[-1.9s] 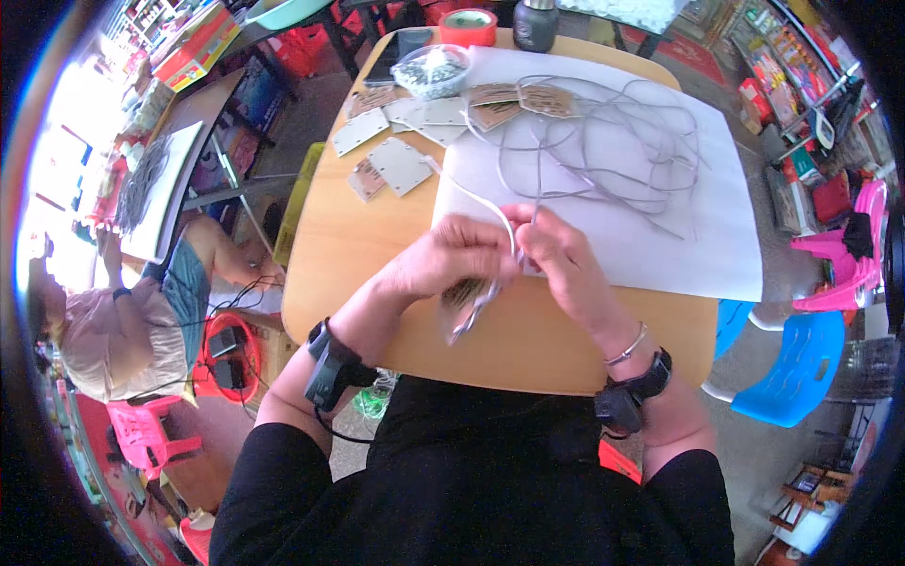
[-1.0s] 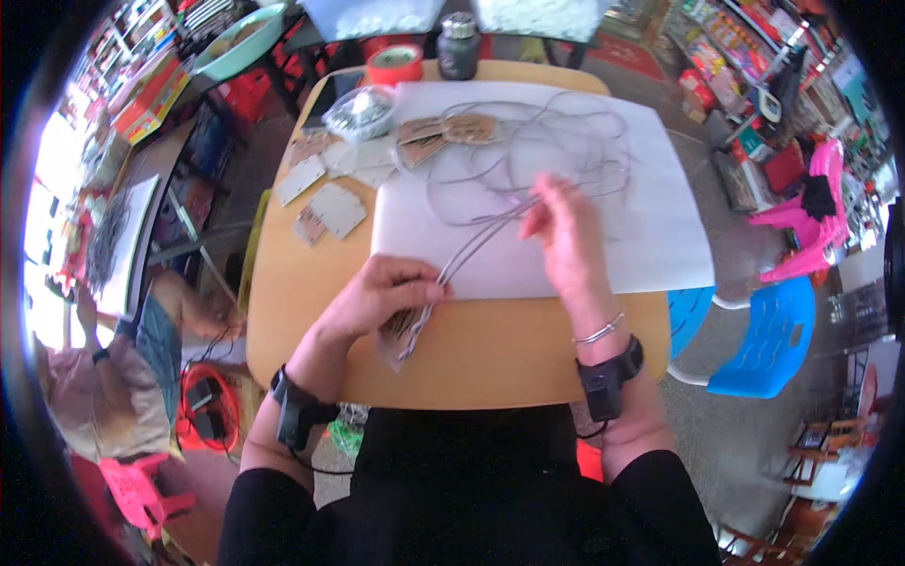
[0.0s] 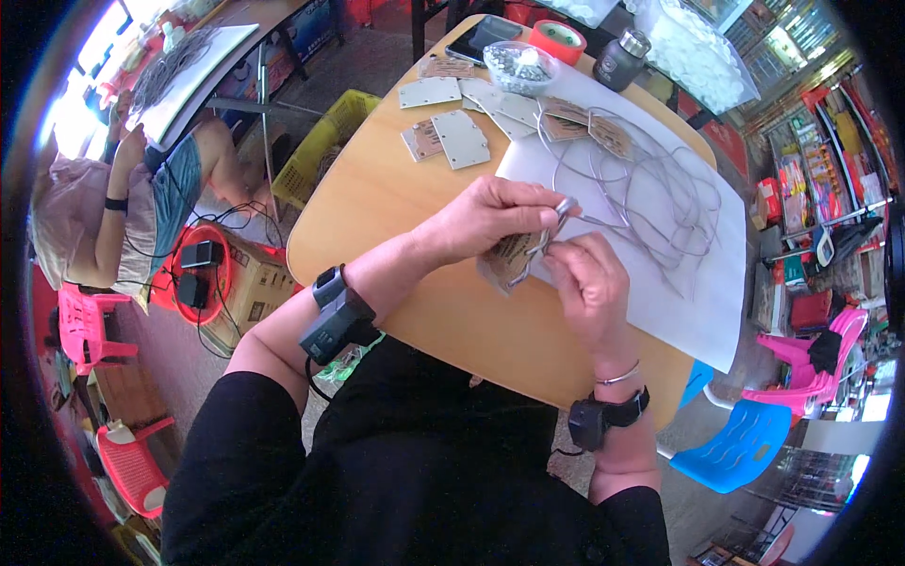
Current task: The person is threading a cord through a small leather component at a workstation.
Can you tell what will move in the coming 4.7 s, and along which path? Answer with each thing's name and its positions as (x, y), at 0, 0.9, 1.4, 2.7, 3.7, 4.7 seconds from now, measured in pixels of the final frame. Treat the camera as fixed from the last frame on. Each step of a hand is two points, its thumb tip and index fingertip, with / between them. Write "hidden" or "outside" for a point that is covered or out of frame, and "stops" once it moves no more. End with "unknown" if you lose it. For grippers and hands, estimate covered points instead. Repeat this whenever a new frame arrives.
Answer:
brown printed leather tag: (509, 260) (493, 279) (502, 284) (503, 271) (505, 290) (510, 280)
grey cord: (560, 214) (554, 234) (561, 240) (563, 238) (577, 245) (585, 236)
left hand: (555, 214)/(568, 213) (546, 239)/(551, 226) (557, 251)/(554, 252) (552, 247)/(555, 246) (565, 237)/(561, 234) (566, 230)/(567, 235)
right hand: (553, 259)/(554, 250) (564, 240)/(569, 236) (580, 243)/(579, 240) (587, 245)/(592, 238) (590, 251)/(594, 243) (609, 231)/(600, 231)

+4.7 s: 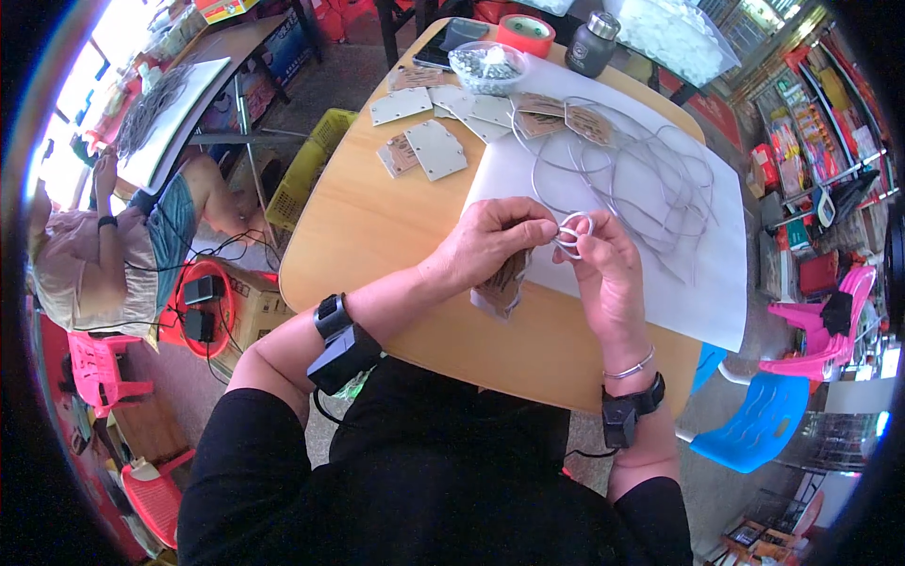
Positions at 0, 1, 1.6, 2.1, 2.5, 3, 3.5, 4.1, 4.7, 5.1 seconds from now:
brown printed leather tag: (499, 287) (497, 308) (503, 342) (517, 249) (533, 254) (542, 293) (503, 256) (518, 227) (524, 229) (480, 199)
grey cord: (570, 235) (578, 249) (580, 273) (499, 160) (503, 165) (526, 189) (496, 160) (477, 156) (496, 163) (409, 136)
left hand: (550, 230)/(552, 235) (557, 257)/(552, 282) (576, 296)/(554, 330) (517, 187)/(539, 196) (523, 193)/(536, 200) (543, 226)/(549, 233) (519, 186)/(530, 198) (505, 173)/(519, 182) (510, 169)/(529, 182) (453, 149)/(469, 140)
right hand: (592, 227)/(584, 228) (612, 226)/(589, 222) (603, 211)/(589, 224) (566, 244)/(546, 226) (548, 253)/(553, 248) (559, 237)/(541, 250) (527, 254)/(523, 254) (555, 237)/(546, 248) (546, 248)/(564, 269) (543, 236)/(532, 249)

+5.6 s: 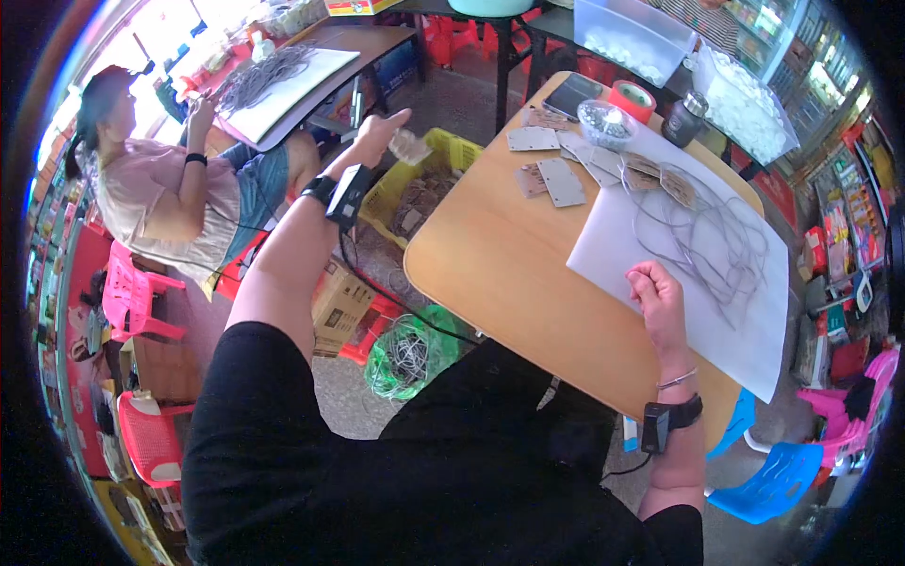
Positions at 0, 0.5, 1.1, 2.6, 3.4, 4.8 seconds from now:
brown printed leather tag: (679, 188) (679, 188) hidden (617, 311) (597, 288) (613, 250)
grey cord: hidden hidden hidden (657, 254) (684, 266) (688, 250)
left hand: (404, 117)/(393, 133) (627, 212)/(627, 196) (664, 189)/(664, 182) (639, 292)/(641, 289) (605, 282)/(612, 286) (620, 247)/(635, 242)
right hand: (633, 273)/(629, 280) (622, 272)/(622, 273) (613, 275)/(611, 276) (670, 264)/(648, 257) (753, 261)/(745, 259) (772, 275)/(765, 263)

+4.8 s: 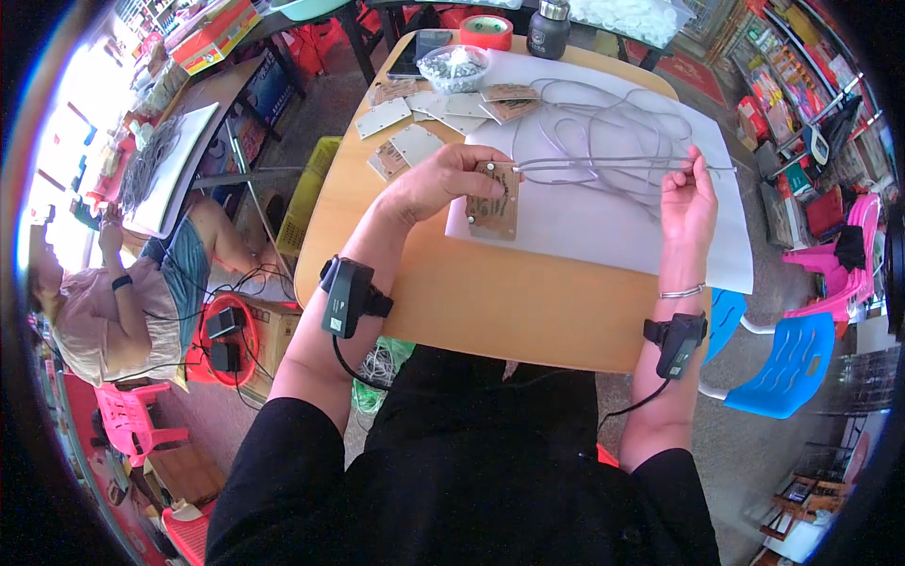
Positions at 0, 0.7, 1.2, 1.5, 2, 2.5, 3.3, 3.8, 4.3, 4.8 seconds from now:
brown printed leather tag: (492, 201) (491, 199) (492, 199) (499, 194) (513, 176) (537, 203) (440, 119) (534, 197) (532, 187) (537, 183)
grey cord: (594, 164) (591, 161) (591, 162) (591, 162) (587, 192) (582, 162) (566, 132) (586, 149) (582, 159) (592, 154)
left hand: (499, 195)/(518, 181) (498, 172)/(513, 170) (496, 180)/(513, 169) (496, 178)/(515, 163) (499, 154)/(511, 151) (530, 186)/(537, 181) (415, 107)/(416, 105) (532, 180)/(533, 177) (521, 175)/(515, 170) (521, 174)/(525, 163)
right hand: (704, 159)/(691, 148) (701, 157)/(689, 146) (697, 156)/(686, 147) (695, 156)/(683, 144) (632, 161)/(642, 174) (560, 190)/(566, 184) (680, 172)/(680, 177) (548, 195)/(557, 176) (558, 209)/(565, 204) (573, 180)/(572, 186)

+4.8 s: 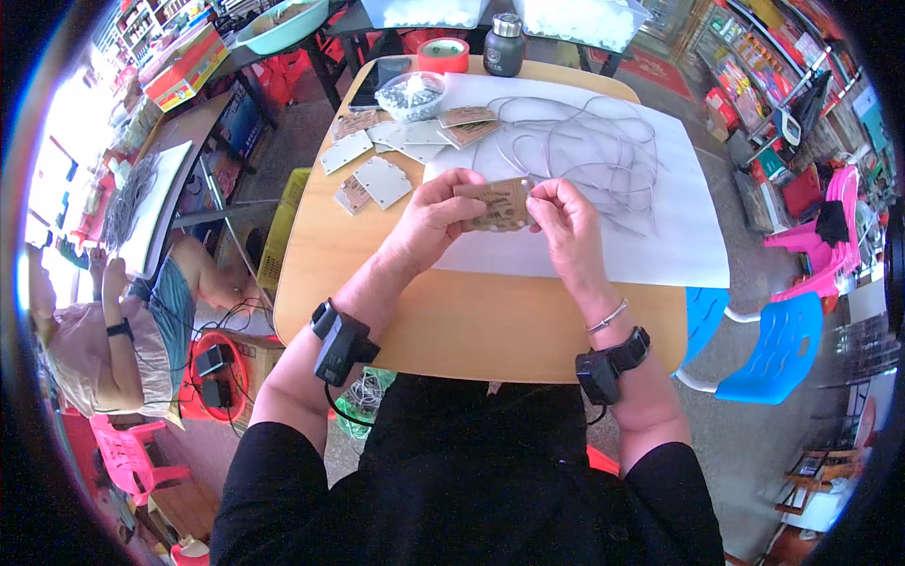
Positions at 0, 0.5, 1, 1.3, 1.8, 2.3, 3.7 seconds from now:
grey cord: (549, 171) (541, 182) (550, 182) (542, 190) (545, 184) (541, 185) (524, 247)
left hand: (479, 198)/(484, 187) (492, 201)/(497, 186) (501, 212)/(505, 194) (495, 215)/(504, 196) (494, 217)/(505, 200) stops
right hand: (532, 199)/(532, 204) (526, 204)/(530, 208) (531, 205)/(528, 216) (536, 204)/(530, 216) (529, 205)/(530, 216) (527, 208)/(522, 225) (521, 207)/(527, 187)

